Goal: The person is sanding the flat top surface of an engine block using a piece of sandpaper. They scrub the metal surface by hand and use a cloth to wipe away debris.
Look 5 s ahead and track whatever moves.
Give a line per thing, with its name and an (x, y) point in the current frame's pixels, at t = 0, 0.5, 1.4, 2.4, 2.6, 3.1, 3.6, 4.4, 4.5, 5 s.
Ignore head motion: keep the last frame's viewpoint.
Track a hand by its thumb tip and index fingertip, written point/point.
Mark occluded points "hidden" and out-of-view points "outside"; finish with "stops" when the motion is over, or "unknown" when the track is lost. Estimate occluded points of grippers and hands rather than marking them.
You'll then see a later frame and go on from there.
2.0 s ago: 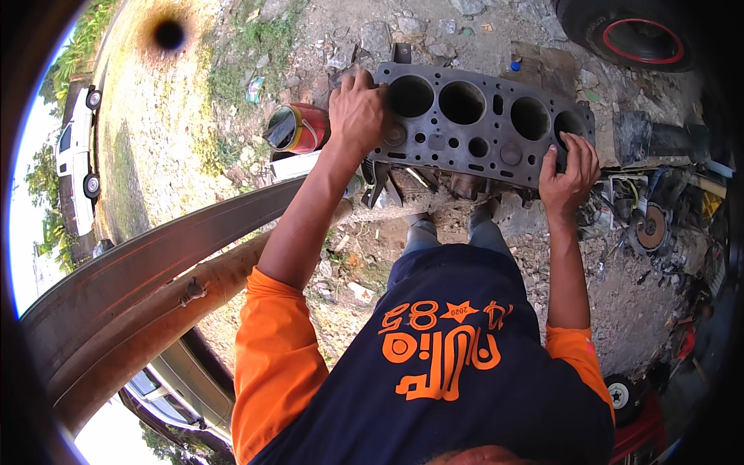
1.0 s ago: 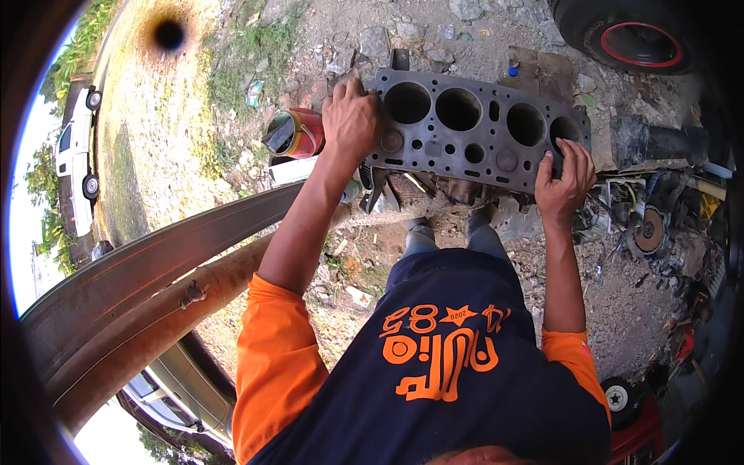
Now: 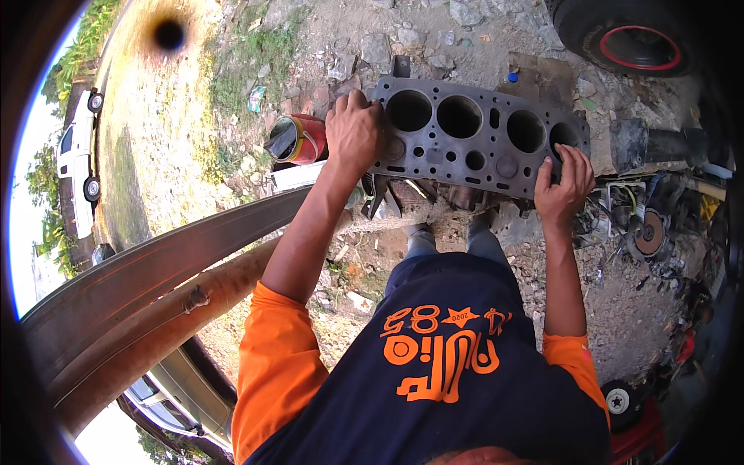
small dark piece of sandpaper: (382, 124) (381, 104) (382, 105) (380, 115) (379, 116) (375, 119) (378, 107) (377, 123) (378, 115) (378, 124)
left hand: (379, 116)/(379, 109) (377, 102)/(376, 95) (378, 107)/(375, 100) (372, 110)/(369, 101) (374, 112)/(370, 104) (370, 116)/(366, 105) (372, 105)/(368, 97) (373, 121)/(369, 109) stops

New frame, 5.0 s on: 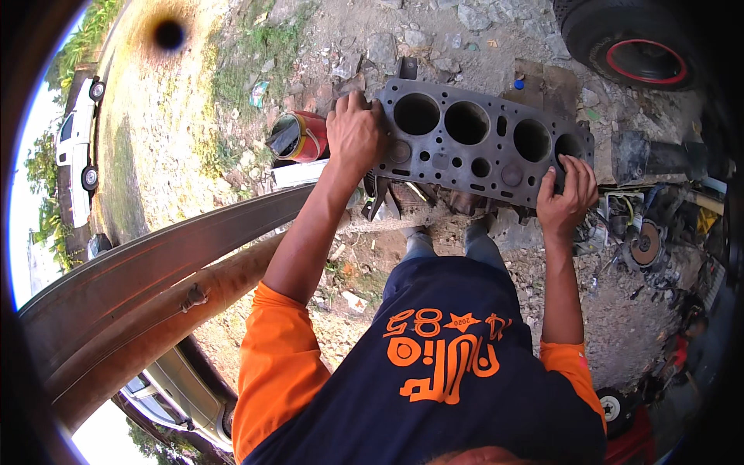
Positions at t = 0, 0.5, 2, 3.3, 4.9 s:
left hand: (379, 113)/(376, 105) (381, 108)/(379, 97) (382, 114)/(376, 104) (377, 119)/(372, 109) (380, 133)/(373, 119)

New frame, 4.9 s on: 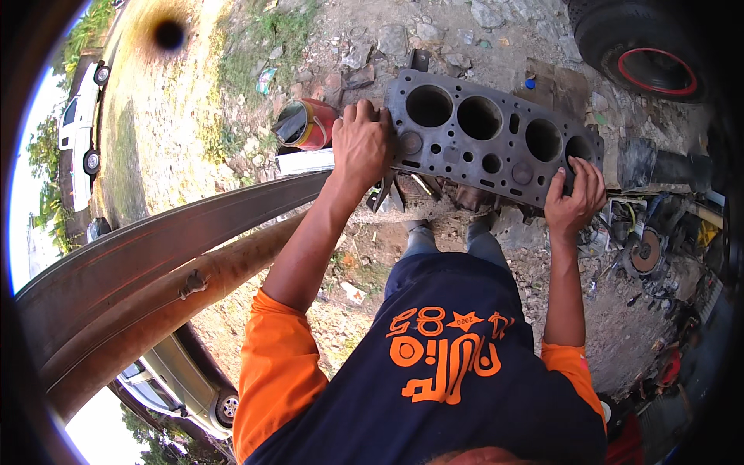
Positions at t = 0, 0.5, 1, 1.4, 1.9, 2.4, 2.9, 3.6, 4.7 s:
small dark piece of sandpaper: (393, 131) (392, 113) (389, 124) (391, 116) (389, 132) (392, 112) (391, 101) (393, 107) (392, 113)
left hand: (388, 125)/(381, 111) (387, 112)/(382, 100) (385, 122)/(379, 111) (386, 113)/(378, 104) (387, 130)/(381, 115) (387, 113)/(380, 97) (389, 99)/(382, 87) (390, 104)/(385, 92) (386, 115)/(382, 97)

